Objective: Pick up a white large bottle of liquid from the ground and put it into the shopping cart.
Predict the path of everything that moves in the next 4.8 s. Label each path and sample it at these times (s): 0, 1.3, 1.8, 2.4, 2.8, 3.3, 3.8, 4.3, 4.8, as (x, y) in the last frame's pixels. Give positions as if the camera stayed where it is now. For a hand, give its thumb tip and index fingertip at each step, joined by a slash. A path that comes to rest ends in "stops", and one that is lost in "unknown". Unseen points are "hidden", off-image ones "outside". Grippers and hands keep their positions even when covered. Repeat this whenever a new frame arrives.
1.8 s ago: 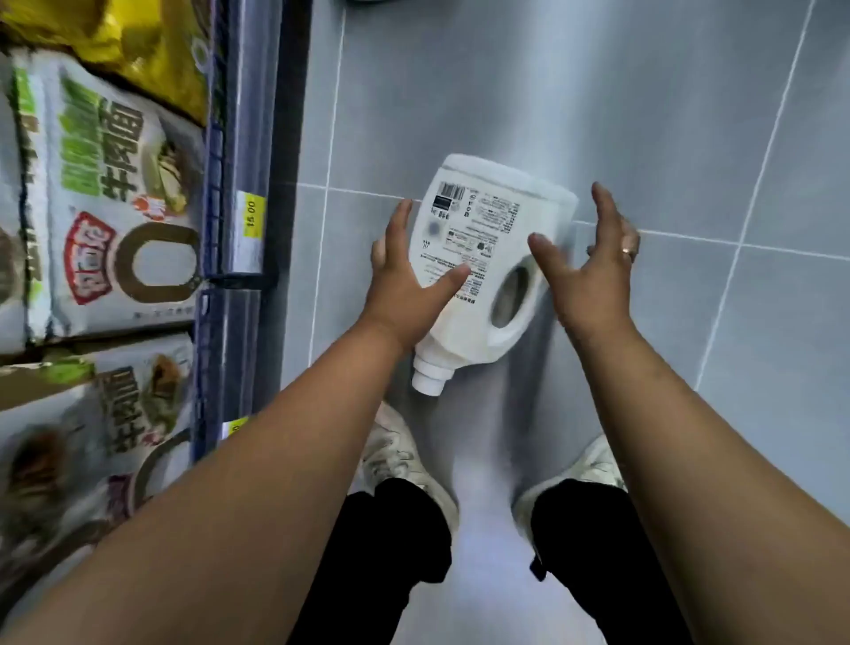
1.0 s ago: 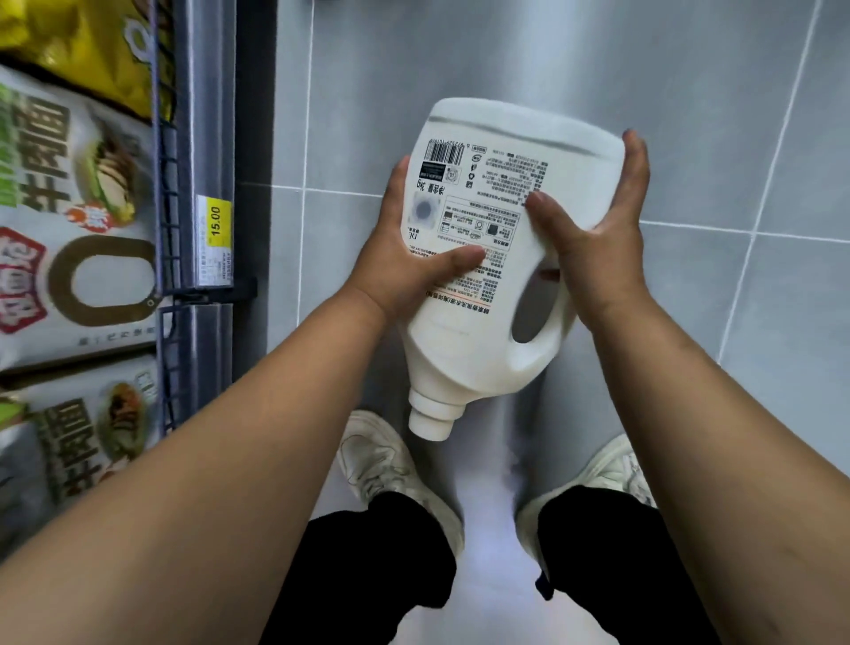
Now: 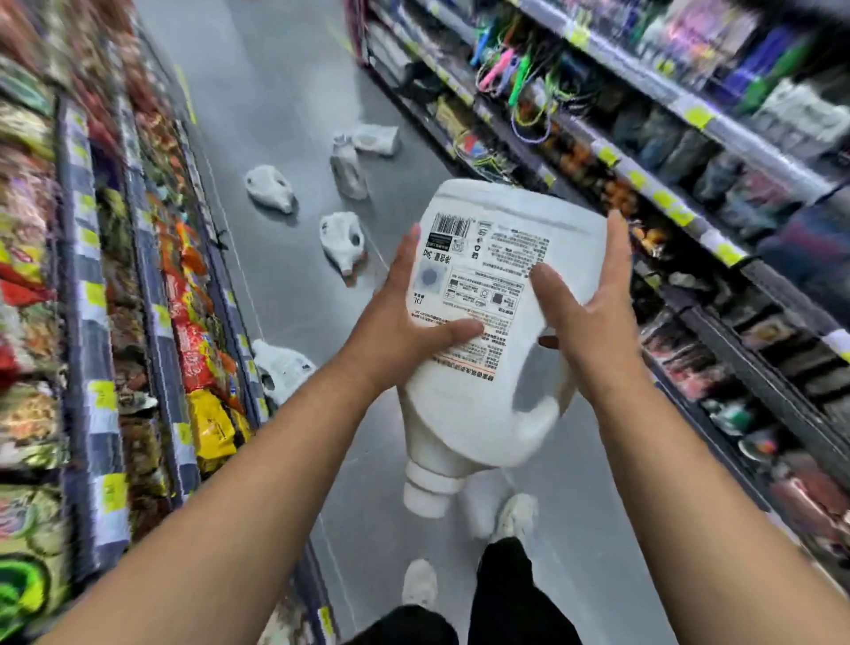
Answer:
large white detergent bottle: (498, 330) hidden hidden hidden outside outside outside outside outside

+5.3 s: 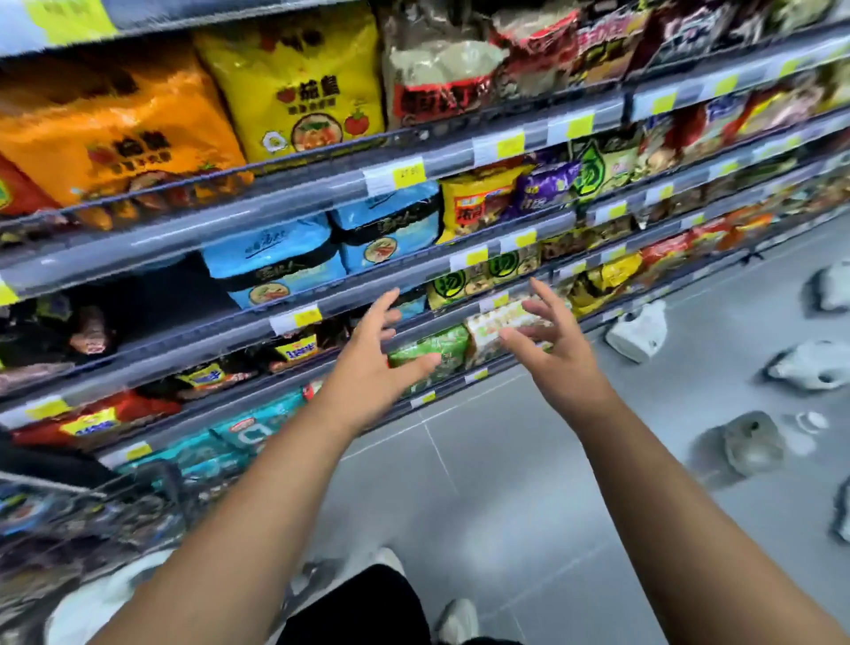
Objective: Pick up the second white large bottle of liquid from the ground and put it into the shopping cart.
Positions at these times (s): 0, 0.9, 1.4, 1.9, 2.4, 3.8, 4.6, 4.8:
large white detergent bottle: (760, 442) (760, 442) (760, 442) (760, 442) (760, 442) (780, 462) (783, 441) (781, 442)
left hand: (442, 352)/(402, 284) (842, 287)/outside outside outside outside (842, 448)/(848, 447) outside outside
right hand: (506, 328)/(533, 280) outside outside outside outside (790, 445)/(814, 472) (801, 433)/(828, 457) (815, 433)/(837, 456)

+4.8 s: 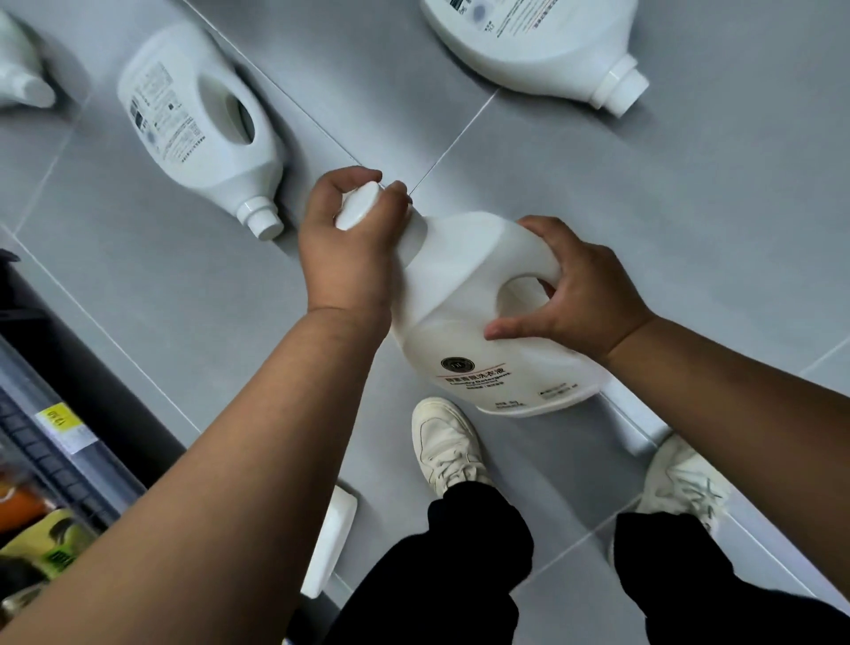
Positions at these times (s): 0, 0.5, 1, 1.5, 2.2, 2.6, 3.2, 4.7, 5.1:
large white detergent bottle: (481, 313) outside hidden hidden hidden hidden hidden outside outside

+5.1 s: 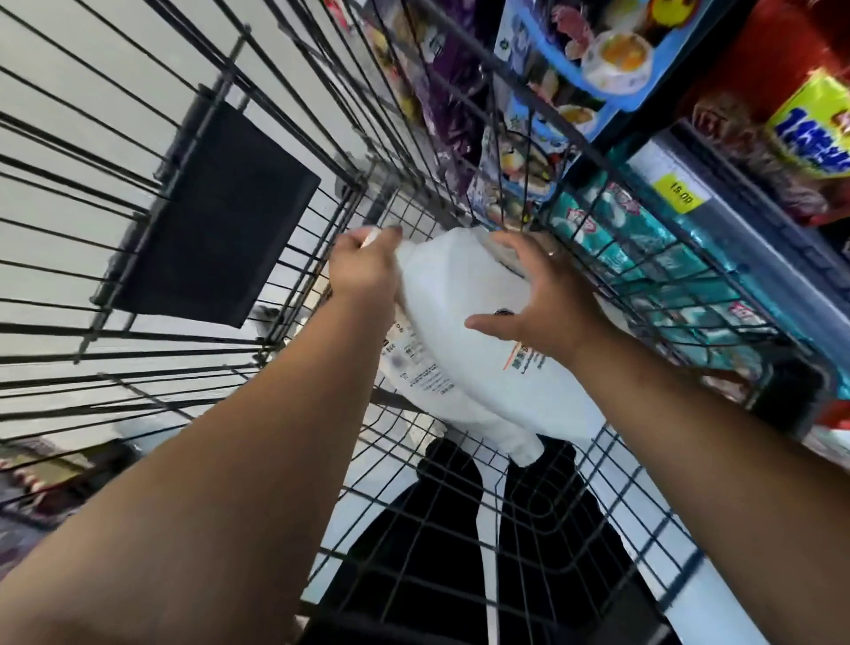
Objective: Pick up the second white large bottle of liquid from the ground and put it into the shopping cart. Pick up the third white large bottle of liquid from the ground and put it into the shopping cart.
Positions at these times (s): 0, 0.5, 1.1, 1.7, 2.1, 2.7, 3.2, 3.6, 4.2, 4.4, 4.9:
large white detergent bottle: (494, 332) (493, 324) (466, 291) stops
left hand: (399, 227)/(385, 231) (456, 291)/(430, 229) outside unknown
right hand: (469, 322)/(491, 238) (503, 359)/(557, 263) outside unknown

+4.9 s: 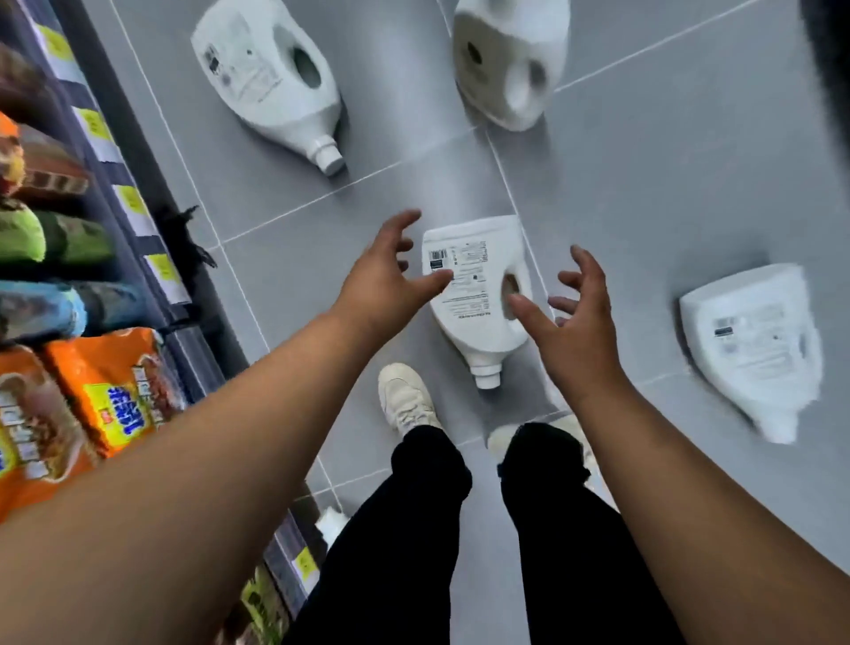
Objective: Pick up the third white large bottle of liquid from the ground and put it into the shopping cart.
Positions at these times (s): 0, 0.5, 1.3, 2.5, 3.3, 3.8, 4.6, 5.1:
left hand: (452, 272)/(420, 214) (466, 264)/(439, 227) (470, 277)/(445, 244) unknown
right hand: (509, 300)/(567, 250) (487, 324)/(532, 300) (486, 338)/(529, 300) unknown

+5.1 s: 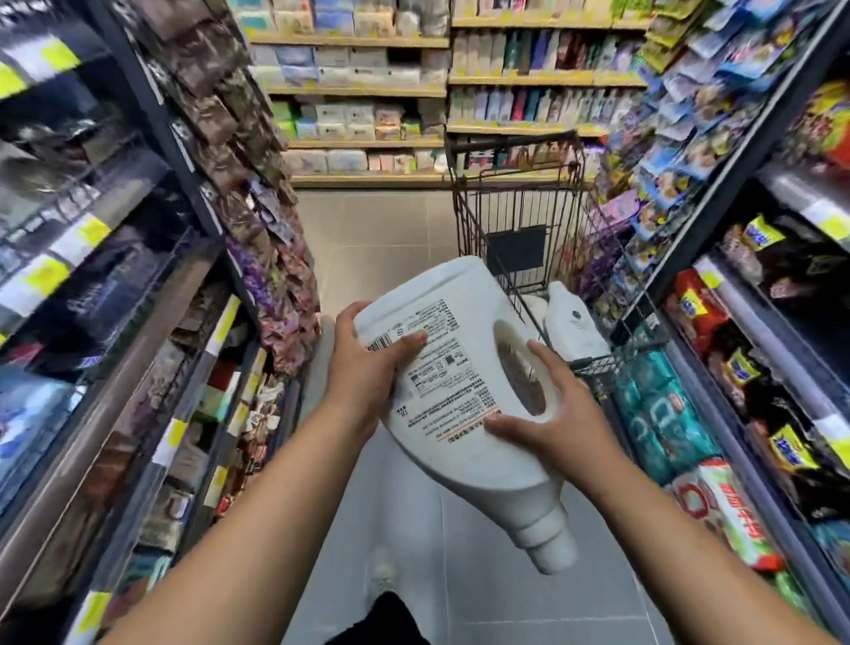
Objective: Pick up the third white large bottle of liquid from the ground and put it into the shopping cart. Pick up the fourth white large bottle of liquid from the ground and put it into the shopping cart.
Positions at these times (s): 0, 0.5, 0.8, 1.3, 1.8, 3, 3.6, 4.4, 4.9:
large white detergent bottle: (462, 396) (487, 261) (546, 234) (586, 242) (580, 281) (579, 292) (579, 292) hidden hidden
left hand: (422, 338)/(380, 306) (476, 219)/(453, 199) (533, 205)/(513, 189) (574, 221)/(556, 211) (569, 267)/(553, 259) (602, 274)/(614, 259) (678, 313)/(723, 303) outside unknown
right hand: (482, 426)/(520, 338) (502, 268)/(548, 240) (560, 241)/(591, 225) (599, 238)/(622, 236) (589, 276)/(611, 282) (612, 272)/(647, 284) (698, 330)/(752, 350) outside unknown

